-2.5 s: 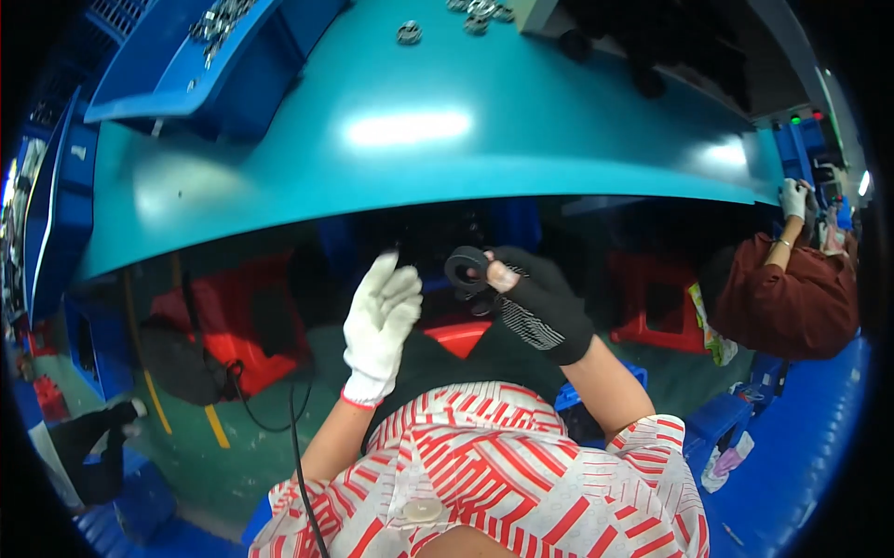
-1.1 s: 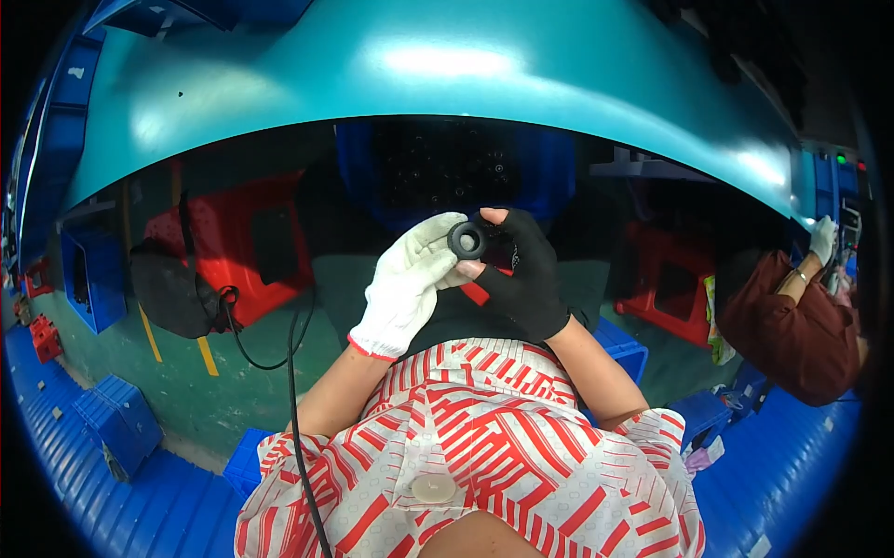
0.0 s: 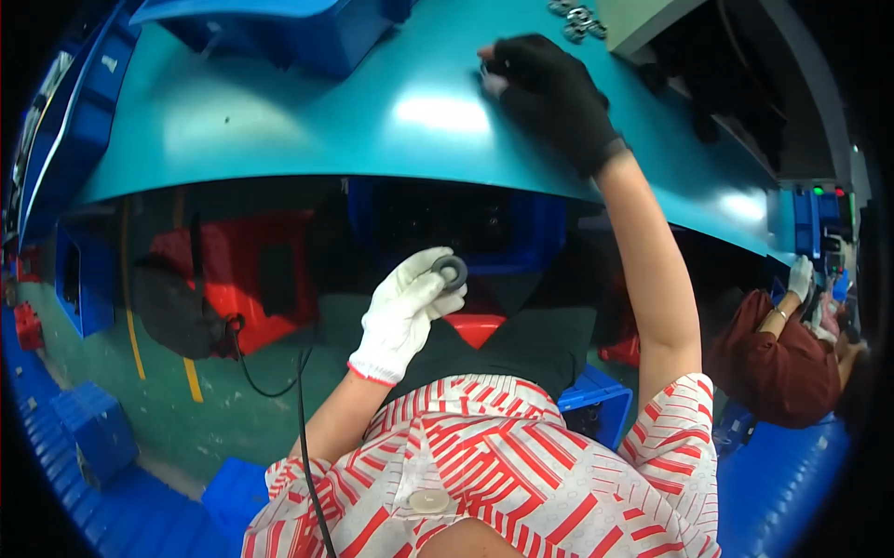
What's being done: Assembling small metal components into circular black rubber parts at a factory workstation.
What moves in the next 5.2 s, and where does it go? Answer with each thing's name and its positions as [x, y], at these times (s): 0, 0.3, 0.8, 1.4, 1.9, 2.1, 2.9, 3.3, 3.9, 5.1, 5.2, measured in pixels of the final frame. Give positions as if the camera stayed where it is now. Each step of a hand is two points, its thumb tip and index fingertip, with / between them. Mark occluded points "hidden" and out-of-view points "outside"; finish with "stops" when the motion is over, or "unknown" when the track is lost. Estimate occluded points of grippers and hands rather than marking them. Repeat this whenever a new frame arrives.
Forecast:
black rubber ring: [450, 271] [467, 277] [469, 292] [452, 285] hidden hidden hidden hidden [467, 279] [466, 292] [463, 295]
small silver metal insert: [486, 68] [485, 279] [484, 296] [470, 294] hidden hidden hidden hidden [472, 278] [469, 290] [468, 294]
left hand: [439, 275]/[447, 253] [460, 285]/[465, 259] [474, 304]/[470, 272] [460, 302]/[455, 268] [446, 286]/[438, 269] [453, 281]/[444, 264] [457, 280]/[443, 264] [452, 277]/[447, 275] [468, 283]/[469, 268] [468, 291]/[462, 266] [470, 294]/[463, 267]
right hand: [504, 73]/[500, 49] [491, 298]/[493, 268] [485, 314]/[487, 294] [457, 303]/[459, 278] [453, 298]/[458, 285] [455, 291]/[458, 279] [458, 290]/[457, 275] [451, 299]/[456, 275] [474, 300]/[475, 261] [461, 313]/[471, 276] [462, 316]/[467, 275]

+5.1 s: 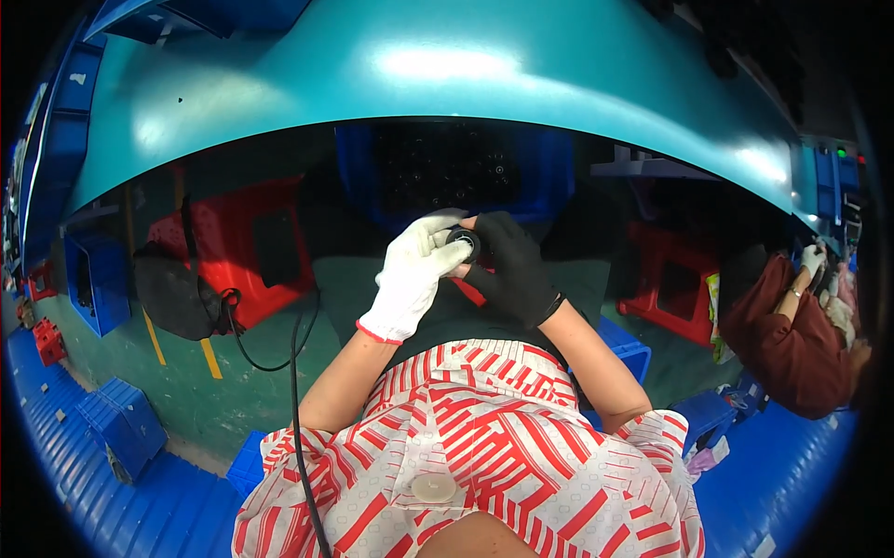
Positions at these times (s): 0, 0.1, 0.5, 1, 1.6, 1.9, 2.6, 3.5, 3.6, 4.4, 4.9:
black rubber ring: outside outside outside outside outside outside outside outside outside outside [629, 23]
left hand: [464, 243]/[458, 216] [466, 247]/[460, 217] [465, 248]/[459, 221] [474, 258]/[466, 220] [468, 254]/[466, 218] [468, 256]/[462, 217] [462, 253]/[465, 215] [475, 275]/[460, 218] [475, 274]/[461, 218] [433, 238]/[424, 205] [445, 245]/[433, 203]
right hand: [458, 268]/[467, 226] [460, 271]/[462, 226] [459, 275]/[459, 233] [467, 270]/[464, 227] [464, 277]/[464, 229] [463, 273]/[463, 229] [458, 274]/[464, 229] [489, 226]/[456, 248] [488, 227]/[457, 247] [612, 26]/[619, 11] [632, 45]/[634, 30]

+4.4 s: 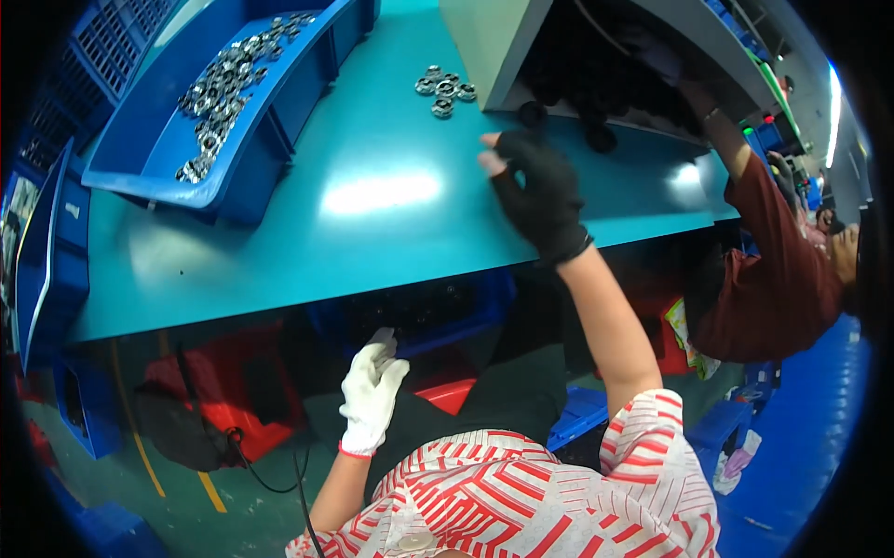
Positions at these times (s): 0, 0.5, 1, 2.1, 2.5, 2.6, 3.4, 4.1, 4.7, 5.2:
black rubber ring: [531, 114] [510, 151] [428, 373] [400, 365] [383, 358] [388, 360] [403, 359] [410, 363] [409, 369] [403, 382]
small silver metal insert: [443, 107] [443, 107] hidden [440, 113] [428, 156] [425, 180] [441, 317] [416, 365] [430, 361] [414, 394]
left hand: [399, 367]/[386, 341] [409, 370]/[392, 339] [444, 394]/[423, 341] [400, 369]/[404, 352] [388, 363]/[388, 341] [392, 363]/[392, 341] [397, 364]/[400, 344] [411, 370]/[407, 346] [403, 373]/[411, 347] [414, 380]/[415, 349]
right hand: [491, 168]/[495, 151] [515, 171]/[517, 152] [442, 371]/[432, 356] [445, 120]/[456, 102] [453, 156]/[448, 134] [454, 175]/[448, 153] [461, 320]/[454, 293] [431, 375]/[423, 354] [442, 376]/[437, 350] [432, 404]/[419, 384]

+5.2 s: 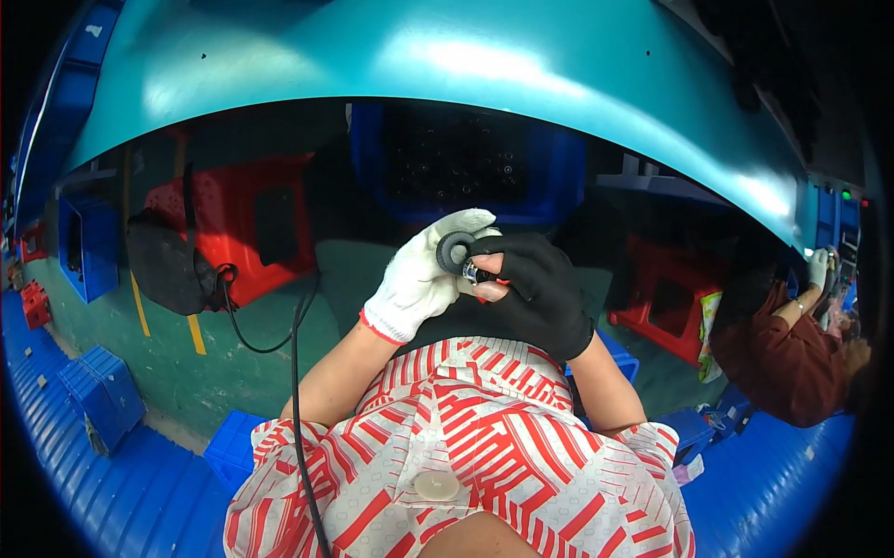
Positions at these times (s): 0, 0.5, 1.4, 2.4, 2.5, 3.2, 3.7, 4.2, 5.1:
small silver metal insert: [471, 271] [468, 274] [481, 264] [472, 257] [472, 257] [468, 253] [470, 250] [468, 250] [470, 263]
left hand: [466, 252]/[480, 216] [462, 252]/[479, 220] [459, 240]/[483, 223] [470, 248]/[477, 237] [470, 248]/[478, 237] [473, 257]/[474, 239] [463, 250]/[477, 245] [462, 248]/[478, 240] [469, 267]/[466, 242]
right hand: [480, 290]/[478, 260] [478, 292]/[476, 264] [491, 283]/[490, 251] [485, 271]/[483, 251] [485, 271]/[483, 251] [481, 273]/[482, 246] [485, 267]/[490, 235] [483, 266]/[485, 237] [474, 272]/[476, 245]

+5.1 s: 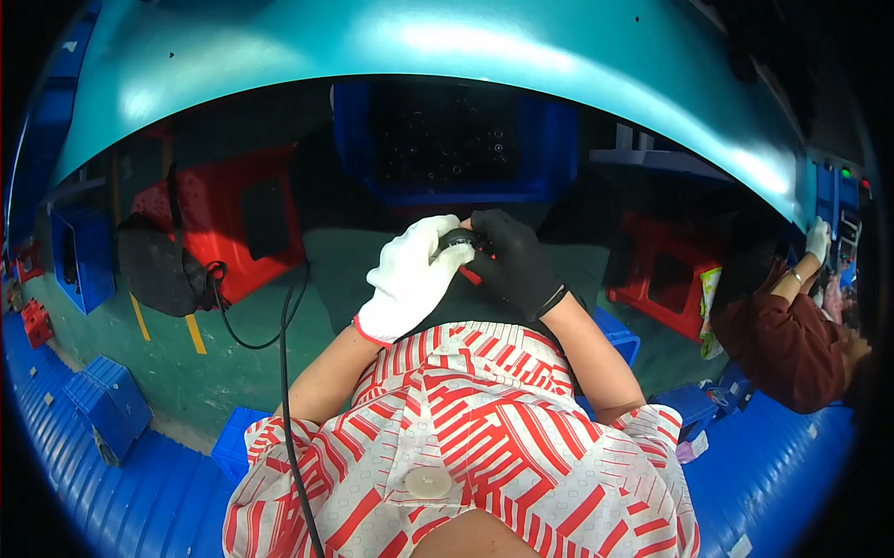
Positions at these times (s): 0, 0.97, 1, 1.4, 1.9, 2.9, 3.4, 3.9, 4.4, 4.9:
black rubber ring: [460, 244] [462, 225] [462, 225] [459, 228] [456, 234] [464, 229] [461, 237] stops
small silver metal insert: [460, 244] [464, 226] [463, 226] hidden hidden [464, 229] [462, 231] stops
left hand: [459, 249]/[455, 223] [461, 231]/[455, 207] [459, 230]/[453, 205] [464, 233]/[461, 213] [465, 237]/[459, 219] [465, 235]/[459, 201] [471, 237]/[461, 199] stops

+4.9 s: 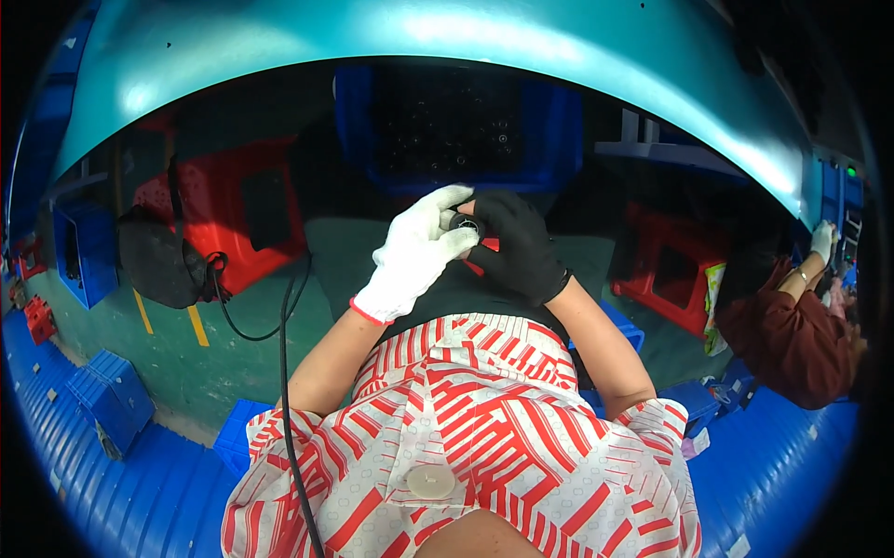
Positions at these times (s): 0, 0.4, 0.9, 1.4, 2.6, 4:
black rubber ring: [467, 229] [467, 226] [472, 217] [493, 213] [477, 214] hidden
small silver metal insert: [468, 227] [467, 226] [473, 217] [493, 213] [480, 215] hidden
left hand: [475, 231]/[465, 191] [472, 230]/[468, 192] [460, 219]/[465, 191] [464, 242]/[446, 177] [469, 219]/[465, 190] [442, 192]/[439, 163]
right hand: [466, 248]/[467, 209] [462, 251]/[464, 214] [463, 242]/[474, 195] [522, 207]/[471, 200] [487, 207]/[475, 201] [474, 191]/[478, 193]

